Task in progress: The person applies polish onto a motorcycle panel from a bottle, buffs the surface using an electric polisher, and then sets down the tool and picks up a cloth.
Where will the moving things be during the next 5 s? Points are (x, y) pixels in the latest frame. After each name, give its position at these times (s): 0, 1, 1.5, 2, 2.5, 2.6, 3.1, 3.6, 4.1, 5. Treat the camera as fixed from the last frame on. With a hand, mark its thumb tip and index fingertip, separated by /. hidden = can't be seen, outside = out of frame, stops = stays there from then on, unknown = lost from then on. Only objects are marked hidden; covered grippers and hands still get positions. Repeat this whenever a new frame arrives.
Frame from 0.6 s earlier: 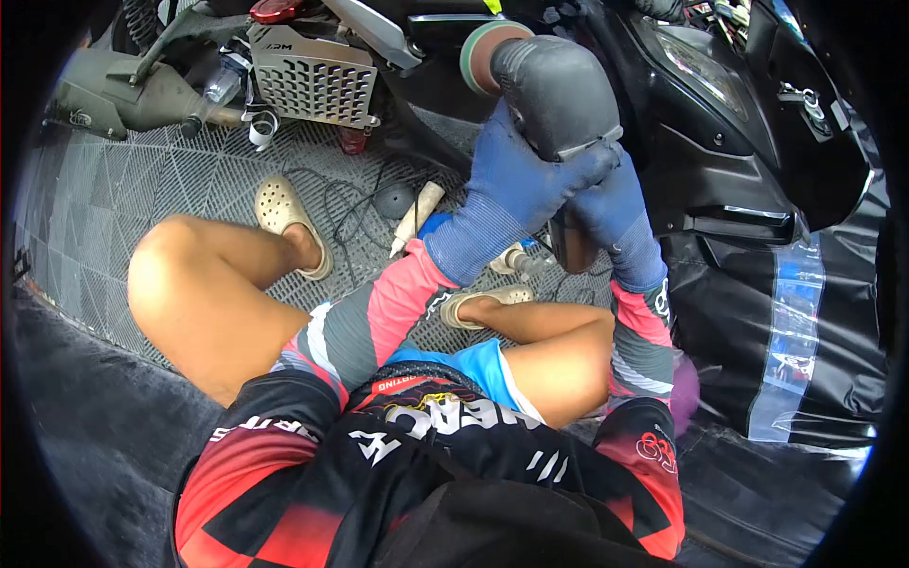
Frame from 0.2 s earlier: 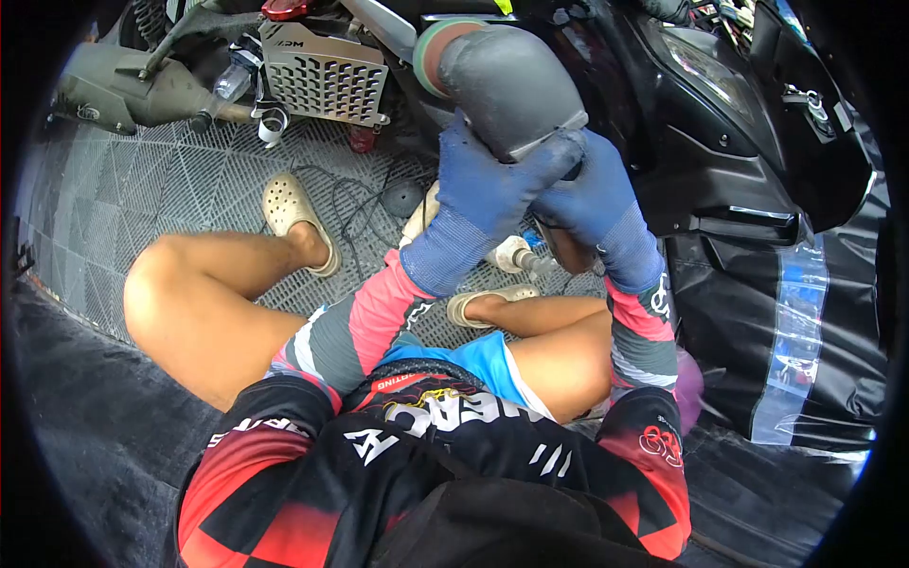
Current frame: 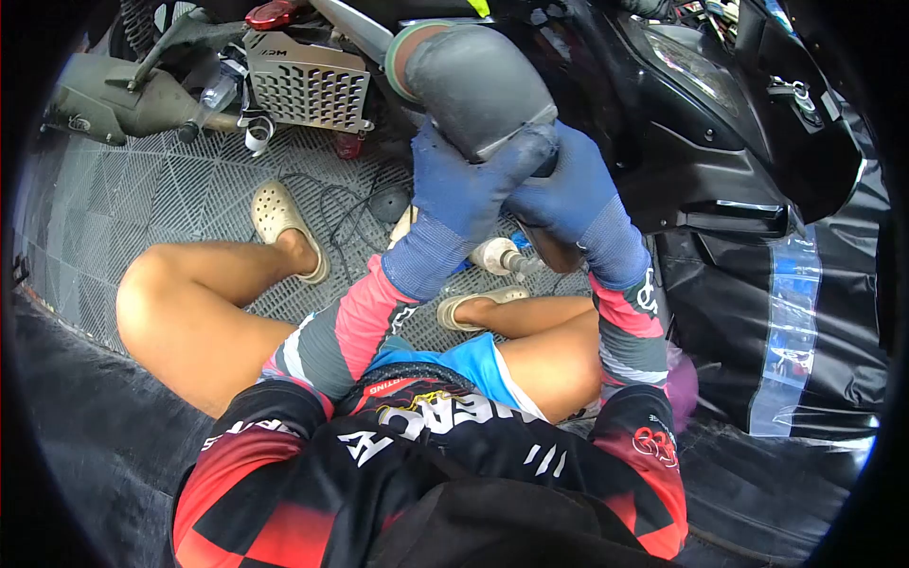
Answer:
dark gray electric polisher with green pad: (486, 105) (539, 117) (467, 108) (542, 111) (558, 131) (548, 130) (535, 133) (573, 146) (518, 140) (576, 144)
left hand: (548, 138)/(509, 96) (594, 158)/(541, 97) (535, 137)/(505, 94) (595, 150)/(550, 98) (603, 171)/(559, 113) (594, 171)/(552, 114) (570, 178)/(549, 130) (604, 199)/(587, 151) (561, 193)/(542, 133) (605, 196)/(587, 145)
right hand: (487, 185)/(502, 128) (529, 179)/(538, 141) (478, 186)/(494, 122) (532, 180)/(543, 137) (544, 186)/(554, 152) (534, 189)/(548, 152) (547, 178)/(574, 130) (582, 185)/(608, 143) (545, 167)/(565, 116) (566, 186)/(590, 152)

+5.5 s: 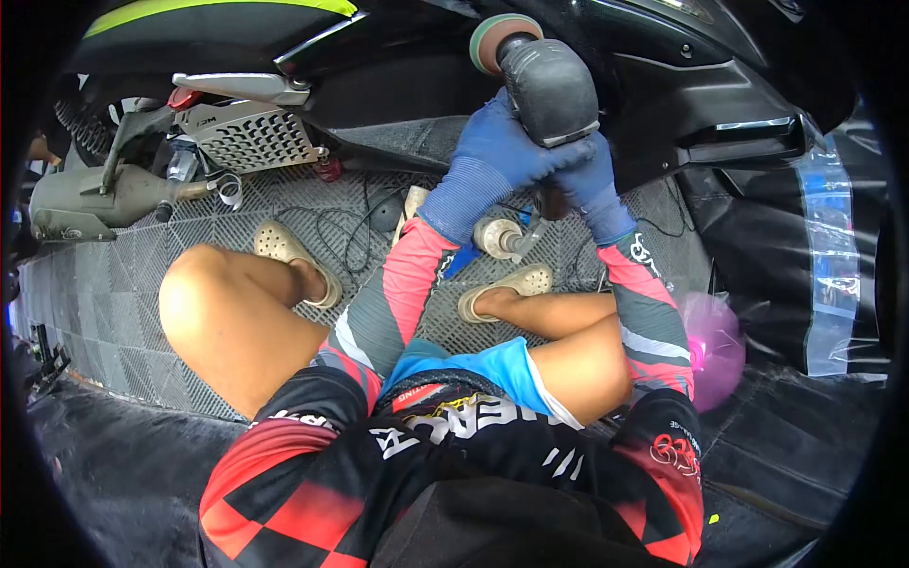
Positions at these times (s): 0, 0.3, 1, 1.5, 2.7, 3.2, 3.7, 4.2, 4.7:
dark gray electric polisher with green pad: (550, 106) (558, 103) (641, 140) (640, 278) (418, 275) (433, 313) (421, 314) stops
off-white spray bottle: (500, 239) (500, 239) (500, 239) (500, 239) (482, 271) (595, 226) stops
blue cloth: (460, 258) (460, 258) (460, 258) (460, 258) (460, 258) (460, 258) (477, 250) (470, 249) (479, 255)
left hand: (590, 156)/(543, 94) (589, 157)/(541, 93) (657, 176)/(610, 125) (586, 212)/(561, 123) (419, 304)/(416, 269) (421, 319)/(423, 293) (446, 248)/(446, 240) (446, 245)/(442, 210) (464, 206)/(448, 194)
right hand: (530, 156)/(541, 120) (527, 150)/(543, 114) (620, 150)/(624, 130) (648, 252)/(605, 200) (488, 278)/(480, 270) (617, 216)/(616, 210) (551, 262)/(563, 253) (454, 234)/(455, 231) (472, 260)/(479, 252)

